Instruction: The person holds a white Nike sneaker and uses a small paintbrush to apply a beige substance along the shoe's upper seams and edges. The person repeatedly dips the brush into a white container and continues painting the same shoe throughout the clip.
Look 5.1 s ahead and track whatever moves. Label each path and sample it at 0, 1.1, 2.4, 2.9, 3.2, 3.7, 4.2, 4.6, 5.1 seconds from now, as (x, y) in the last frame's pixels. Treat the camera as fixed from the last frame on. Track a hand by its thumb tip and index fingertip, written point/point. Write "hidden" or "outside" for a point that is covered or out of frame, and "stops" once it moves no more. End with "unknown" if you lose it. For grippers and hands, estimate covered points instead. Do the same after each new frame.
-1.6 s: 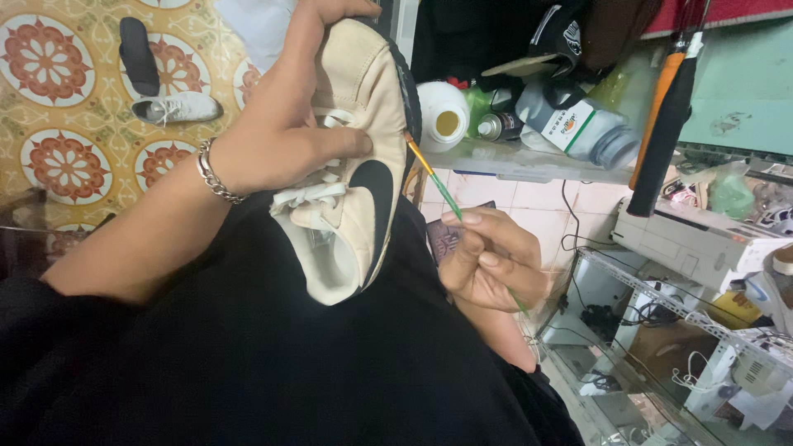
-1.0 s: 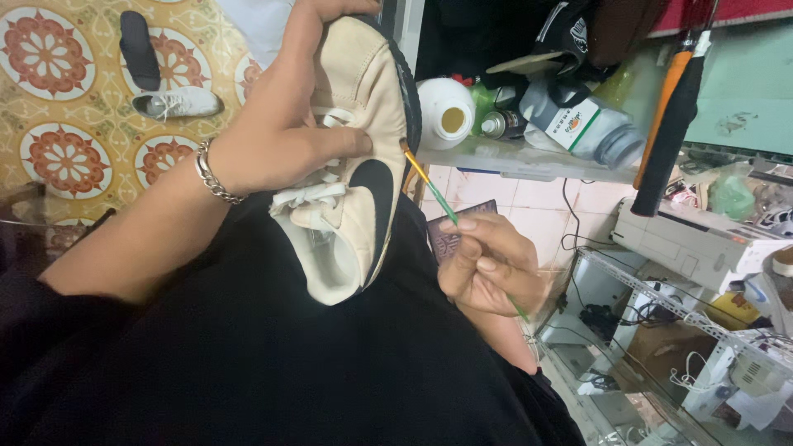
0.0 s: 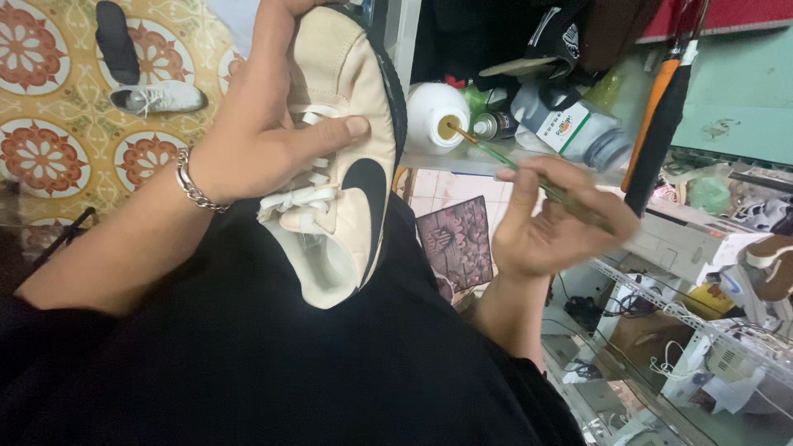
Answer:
white Nike sneaker with black swoosh: (339, 164) (341, 167) (347, 174) stops
small green paintbrush: (527, 173) (536, 161) (509, 194) (488, 186) (481, 187) (475, 202) (473, 209) (470, 222) (469, 218)
left hand: (368, 117)/outside (355, 126)/(346, 8) (357, 140)/(370, 19) (354, 143)/(361, 18) (355, 143)/(362, 21) (355, 143)/(364, 19) (351, 147)/(363, 27) (353, 144)/(360, 21) (353, 147)/(362, 20)
right hand: (535, 162)/(582, 195) (553, 155)/(571, 170) (534, 194)/(563, 224) (511, 191)/(539, 225) (503, 191)/(530, 224) (494, 212)/(515, 238) (493, 217)/(508, 243) (490, 221)/(505, 254) (495, 224)/(506, 255)

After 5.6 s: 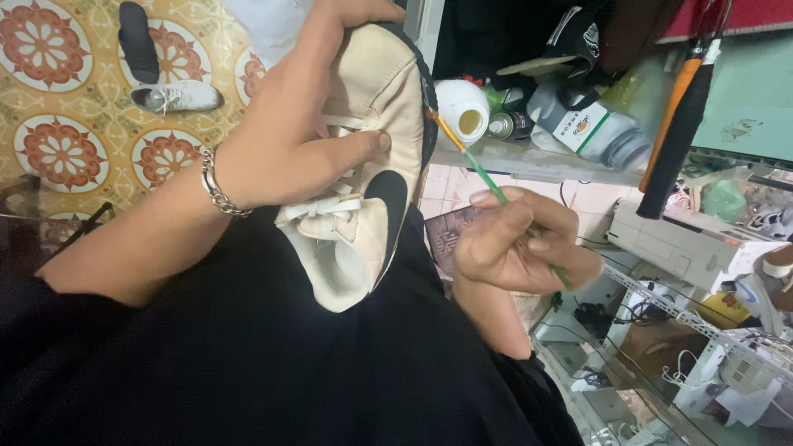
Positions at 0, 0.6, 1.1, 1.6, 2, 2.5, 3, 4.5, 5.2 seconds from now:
small green paintbrush: (501, 198) (511, 187) (512, 186) (508, 205) (574, 185) (503, 149) (496, 141) (545, 203) (507, 208)
left hand: (368, 144)/(392, 22) (381, 146)/(409, 24) (382, 148)/(410, 23) (383, 143)/(402, 19) (410, 124)/(386, 17) (368, 110)/(385, 27) (359, 109)/(381, 21) (380, 107)/(415, 15) (376, 107)/(408, 20)
right hand: (530, 205)/(538, 241) (538, 200)/(552, 234) (539, 199)/(554, 235) (526, 210)/(536, 240) (602, 186)/(615, 215) (496, 141)/(499, 153) (473, 128)/(486, 130) (580, 216)/(589, 240) (531, 224)/(541, 247)

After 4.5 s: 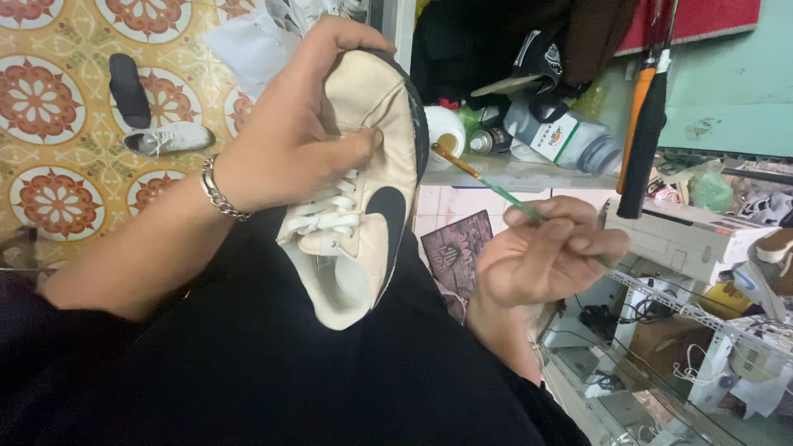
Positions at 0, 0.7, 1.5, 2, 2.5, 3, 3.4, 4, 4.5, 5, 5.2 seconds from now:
small green paintbrush: (525, 208) (489, 216) (483, 229) (478, 220) (474, 219) (481, 227) (483, 224) (477, 219) (478, 213) (482, 211) (491, 197)
left hand: (360, 132)/(384, 48) (356, 132)/(378, 53) (352, 138)/(368, 56) (351, 137)/(368, 54) (352, 138)/(368, 53) (353, 137)/(371, 54) (353, 137)/(371, 52) (356, 139)/(371, 55) (356, 137)/(371, 56) (352, 141)/(369, 55) (354, 141)/(380, 59)
right hand: (558, 218)/(570, 239) (513, 229)/(525, 250) (502, 238)/(514, 262) (500, 236)/(514, 256) (498, 233)/(510, 257) (506, 242)/(517, 261) (508, 239)/(520, 260) (504, 234)/(515, 255) (504, 227)/(515, 251) (514, 223)/(525, 250) (526, 213)/(536, 239)

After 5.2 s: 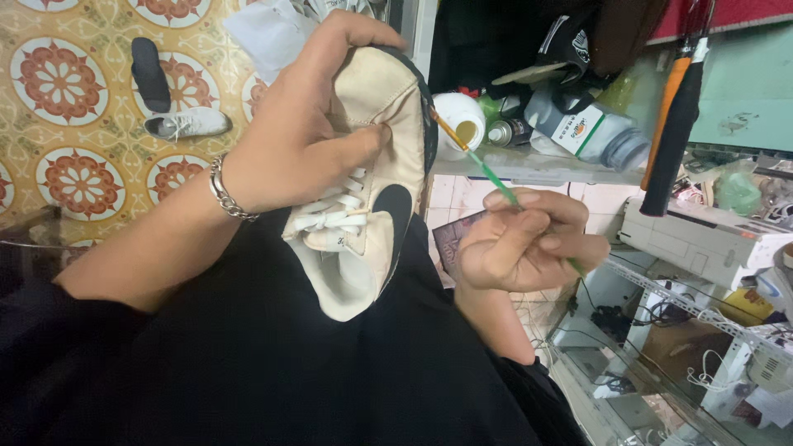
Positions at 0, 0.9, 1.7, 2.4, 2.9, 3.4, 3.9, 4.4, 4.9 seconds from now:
white Nike sneaker with black swoosh: (364, 185) (363, 184) (365, 178) (368, 179) (368, 184) (369, 181) (362, 177) (339, 167) (365, 145)
small green paintbrush: (507, 193) (506, 189) (489, 229) (527, 196) (514, 201) (512, 205) (535, 231) (551, 215) (570, 163)
left hand: (369, 132)/(398, 47) (367, 130)/(394, 46) (364, 126)/(391, 42) (365, 133)/(392, 45) (369, 137)/(395, 46) (371, 134)/(394, 42) (368, 126)/(377, 38) (329, 98)/(313, 21) (271, 61)/(278, 31)
right hand: (543, 211)/(552, 238) (542, 201)/(549, 229) (516, 248)/(522, 271) (575, 197)/(577, 227) (548, 215)/(565, 244) (546, 215)/(558, 247) (583, 227)/(580, 262) (521, 254)/(516, 244) (408, 250)/(500, 157)

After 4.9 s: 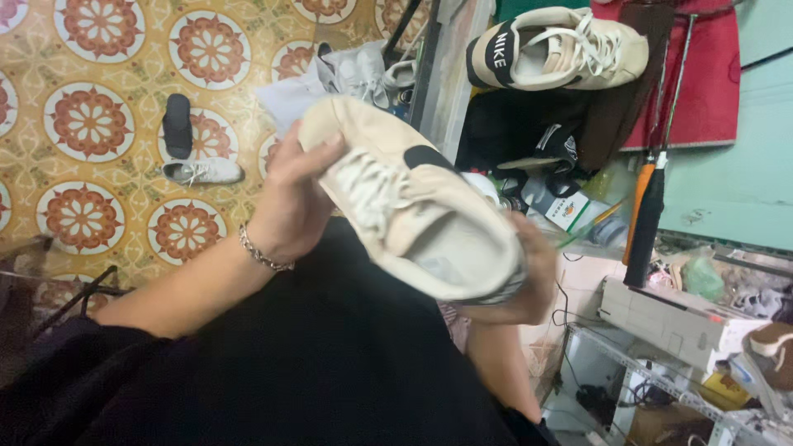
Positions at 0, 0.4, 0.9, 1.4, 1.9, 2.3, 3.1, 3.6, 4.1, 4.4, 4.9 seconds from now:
white Nike sneaker with black swoosh: (411, 204) (457, 192) (411, 214) (359, 179) (385, 186) (401, 191) (409, 202) stops
small green paintbrush: (580, 232) (587, 126) (534, 144) (573, 289) (569, 257) (558, 243) (499, 223) (555, 228) (569, 232) (565, 245) (524, 263)
left hand: (343, 134)/(346, 112) (349, 327)/(435, 183) (350, 286)/(405, 199) (361, 250)/(381, 186) (400, 243)/(398, 191) (425, 245)/(416, 198) (431, 251)/(421, 209) (434, 252)/(426, 214) (434, 252)/(422, 206) (432, 252)/(410, 200) (432, 253)/(388, 205)
right hand: (443, 294)/(525, 223) (521, 187)/(564, 115) (483, 187)/(499, 145) (623, 266)/(606, 222) (602, 281)/(603, 270) (572, 243)/(598, 249) (487, 208)/(486, 205) (554, 223)/(572, 221) (591, 236)/(612, 228) (596, 247)/(609, 242) (531, 253)/(555, 261)

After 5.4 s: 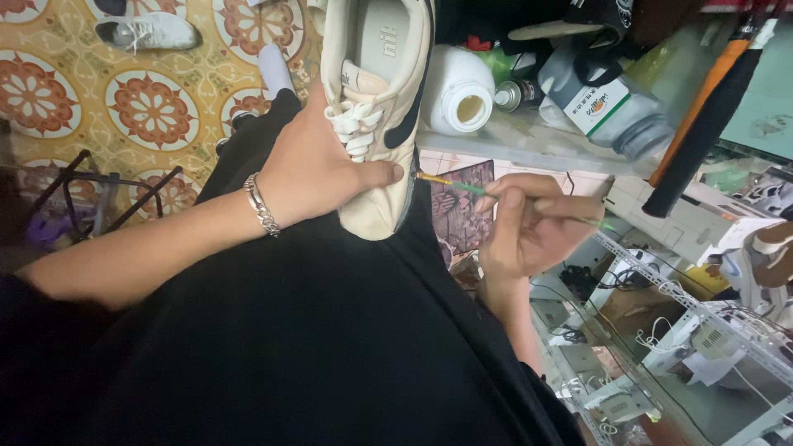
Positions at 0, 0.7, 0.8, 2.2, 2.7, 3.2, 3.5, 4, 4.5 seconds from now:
small green paintbrush: (508, 198) (511, 197) (511, 196) (522, 212) (546, 173) (496, 125) (490, 124) (535, 157) (580, 167)
left hand: (396, 174)/(344, 105) (401, 171)/(351, 80) (403, 171)/(351, 83) (399, 171)/(349, 96) (395, 168)/(356, 95) (395, 171)/(366, 90) (396, 171)/(364, 93) (394, 171)/(369, 94) (396, 171)/(387, 96)
right hand: (515, 186)/(545, 206) (507, 177)/(551, 197) (502, 176)/(547, 197) (527, 194)/(563, 217) (561, 172)/(577, 188) (483, 116)/(492, 120) (483, 114)/(482, 118) (527, 143)/(548, 153) (621, 171)/(638, 190)

